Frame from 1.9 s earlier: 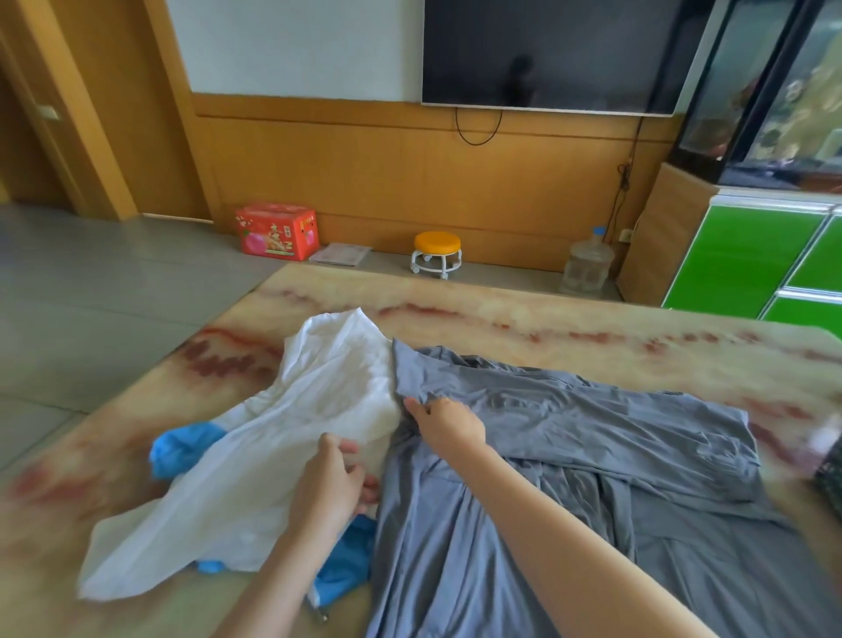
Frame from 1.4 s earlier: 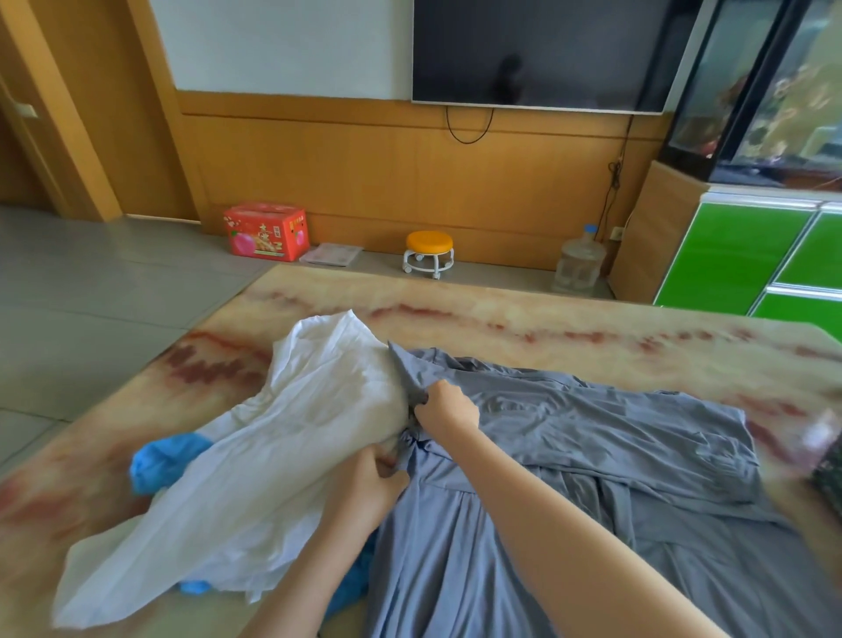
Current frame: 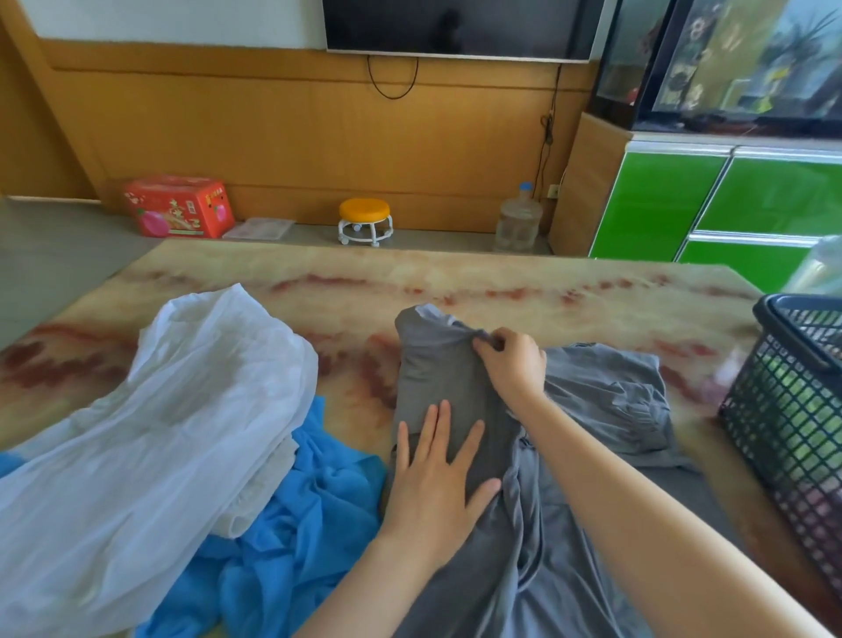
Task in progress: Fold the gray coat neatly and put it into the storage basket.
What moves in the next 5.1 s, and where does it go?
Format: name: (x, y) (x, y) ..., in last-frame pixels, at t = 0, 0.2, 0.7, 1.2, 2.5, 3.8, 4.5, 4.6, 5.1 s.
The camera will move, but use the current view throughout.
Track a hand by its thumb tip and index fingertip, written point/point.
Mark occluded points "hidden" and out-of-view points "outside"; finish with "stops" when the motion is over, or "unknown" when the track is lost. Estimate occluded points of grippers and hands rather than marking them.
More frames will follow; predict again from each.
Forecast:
gray coat: (533, 480) (542, 475) (532, 471) (523, 462) outside outside outside outside outside
left hand: (490, 460)/(469, 438) (506, 490)/(492, 454) (519, 505)/(517, 466) (520, 513)/(522, 476) outside outside outside outside outside
right hand: (481, 331)/(485, 346) (515, 346)/(519, 361) (428, 319)/(444, 308) (439, 322)/(455, 325) outside/(561, 593) outside outside outside outside

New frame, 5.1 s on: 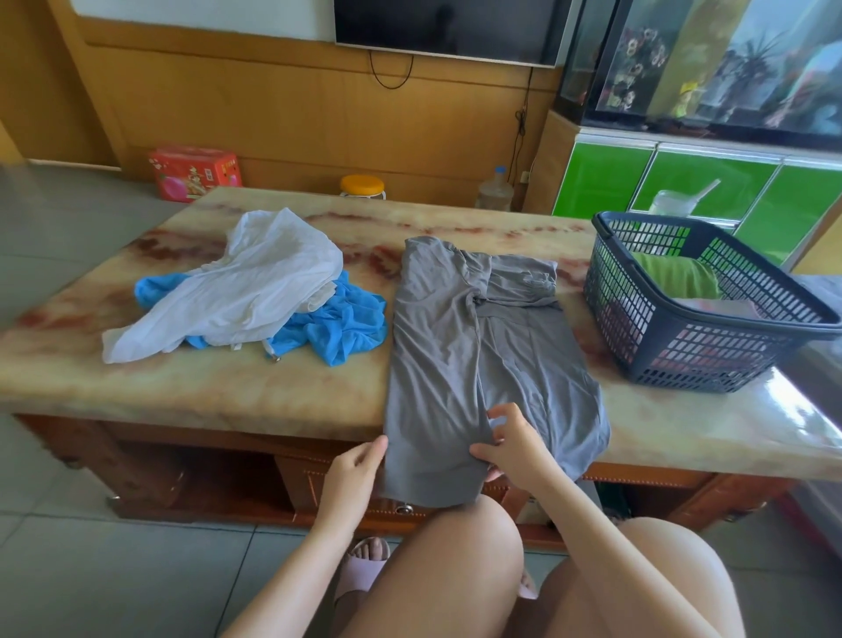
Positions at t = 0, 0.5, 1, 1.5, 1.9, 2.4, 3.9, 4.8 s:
left hand: (386, 436)/(398, 449) (395, 460)/(388, 485) (388, 376)/(384, 363) (433, 377)/(425, 345) (462, 381)/(457, 347) (457, 370)/(473, 347) (471, 325)/(476, 301) (503, 267)/(504, 268)
right hand: (475, 449)/(489, 418) (476, 454)/(493, 427) (465, 355)/(484, 377) (472, 361)/(490, 369) (484, 347)/(484, 347) (471, 390)/(494, 410) (466, 388)/(475, 377) (554, 326)/(561, 315)

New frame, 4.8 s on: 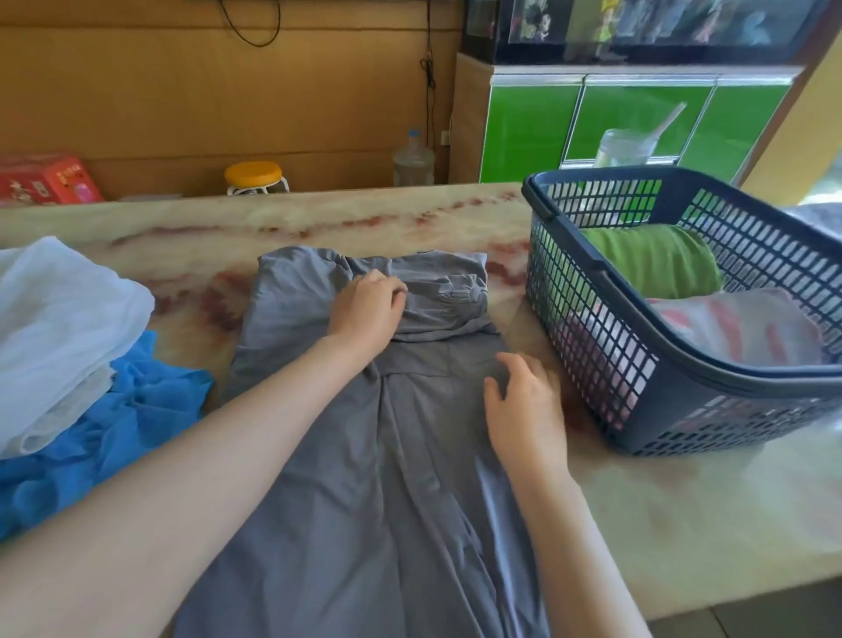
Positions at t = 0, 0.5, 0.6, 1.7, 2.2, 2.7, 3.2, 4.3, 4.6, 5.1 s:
gray coat: (388, 428) (421, 439) (430, 445) (321, 383) (318, 383) (305, 371) (290, 402) (264, 532) (276, 533) (262, 558)
left hand: (400, 285)/(404, 283) (507, 297)/(448, 264) (485, 298)/(447, 264) (320, 284)/(295, 241) (265, 264)/(261, 271) (327, 287)/(334, 272) (297, 345)/(319, 335) outside outside outside
right hand: (489, 378)/(498, 353) (492, 384)/(513, 377) (481, 380)/(493, 373) (254, 423)/(244, 390) (246, 430)/(242, 381) (258, 405)/(273, 358) (282, 424)/(294, 410) outside outside outside

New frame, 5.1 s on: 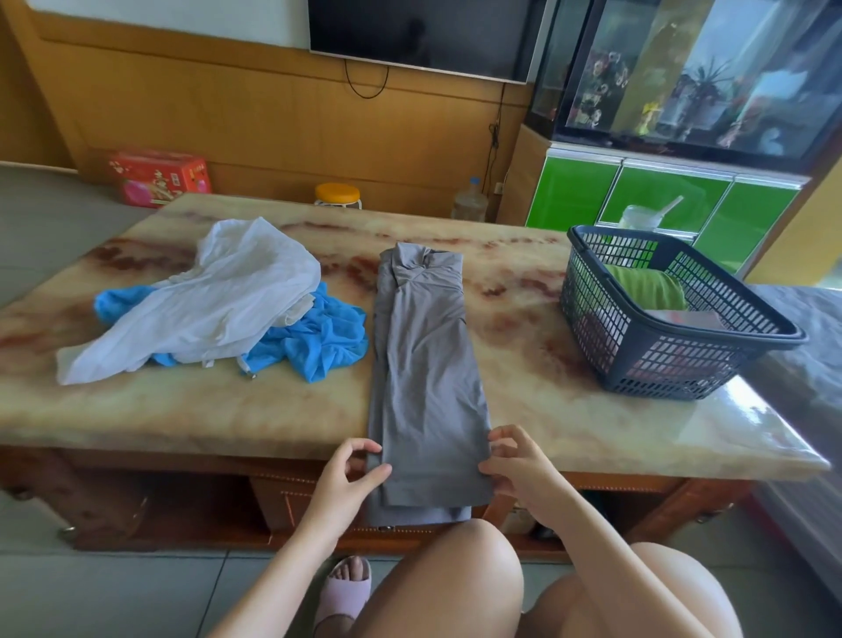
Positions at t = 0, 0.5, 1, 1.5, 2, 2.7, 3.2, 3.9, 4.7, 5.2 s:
gray coat: (428, 375) (425, 374) (423, 352) (419, 328) (420, 327) (423, 321) (423, 341) (422, 337) (422, 358) (424, 356)
left hand: (391, 468)/(383, 452) (388, 467)/(407, 453) (389, 419)/(406, 423) (395, 384)/(363, 343) (410, 410)/(412, 362) (402, 341)/(397, 348) (403, 354)/(379, 347) (407, 406)/(404, 365) (385, 358)/(369, 382) (396, 384)/(402, 356)
right hand: (477, 469)/(484, 445) (461, 473)/(459, 455) (478, 429)/(462, 418) (461, 389)/(461, 364) (442, 413)/(435, 361) (468, 358)/(464, 365) (459, 353)/(470, 373) (453, 410)/(452, 359) (460, 360)/(464, 338) (458, 437)/(451, 364)

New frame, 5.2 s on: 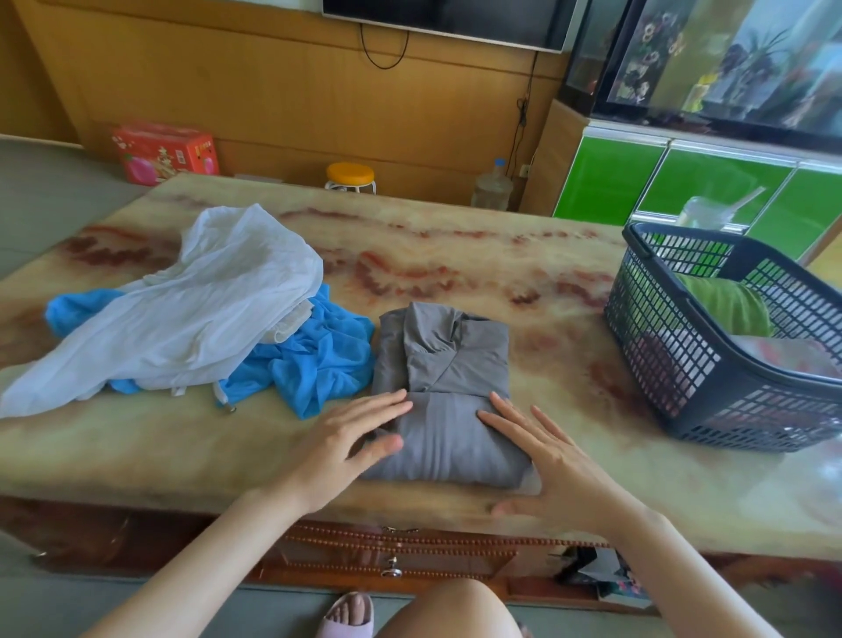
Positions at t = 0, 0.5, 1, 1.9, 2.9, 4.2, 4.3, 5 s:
gray coat: (445, 397) (445, 379) (449, 406) (456, 406) (452, 415) (650, 249) (682, 243) (676, 290)
left hand: (408, 440)/(416, 396) (408, 417)/(406, 384) (406, 381)/(376, 332) (424, 373)/(407, 369) (403, 386)/(409, 363) (662, 205)/(632, 178) (696, 200)/(669, 177) (706, 241)/(656, 238)
right hand: (487, 508)/(479, 407) (492, 413)/(494, 396) (496, 381)/(511, 341) (505, 377)/(501, 381) (500, 416)/(499, 371) (759, 235)/(730, 173) (788, 228)/(760, 170) (745, 274)/(739, 240)

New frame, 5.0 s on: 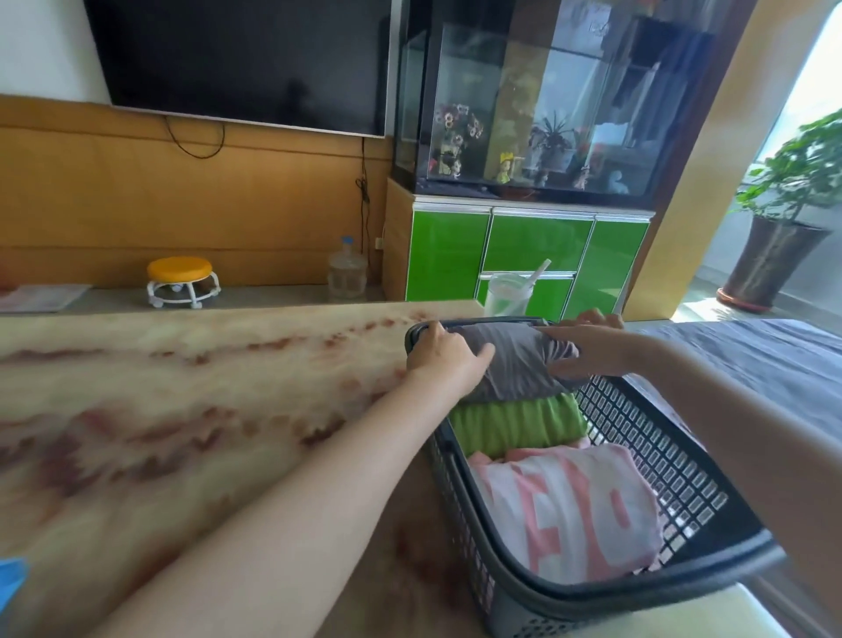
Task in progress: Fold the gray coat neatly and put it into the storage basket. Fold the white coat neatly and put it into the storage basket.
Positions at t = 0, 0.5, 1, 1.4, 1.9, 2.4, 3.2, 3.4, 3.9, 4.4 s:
gray coat: (513, 362) (516, 370) (519, 366) (522, 364) (542, 348) stops
white coat: outside outside outside outside outside outside (114, 526) (207, 529) (189, 553) (172, 568)
left hand: (489, 342)/(446, 338) (500, 376)/(441, 340) (499, 384)/(463, 326) (508, 374)/(463, 315) (293, 379)/(276, 353) outside outside outside outside outside
right hand: (543, 367)/(532, 326) (537, 383)/(528, 341) (543, 388)/(516, 325) (547, 386)/(528, 320) (331, 390)/(338, 323) outside (82, 506)/(97, 515) (240, 475)/(255, 477) (16, 571)/(75, 470) (26, 432)/(48, 428)

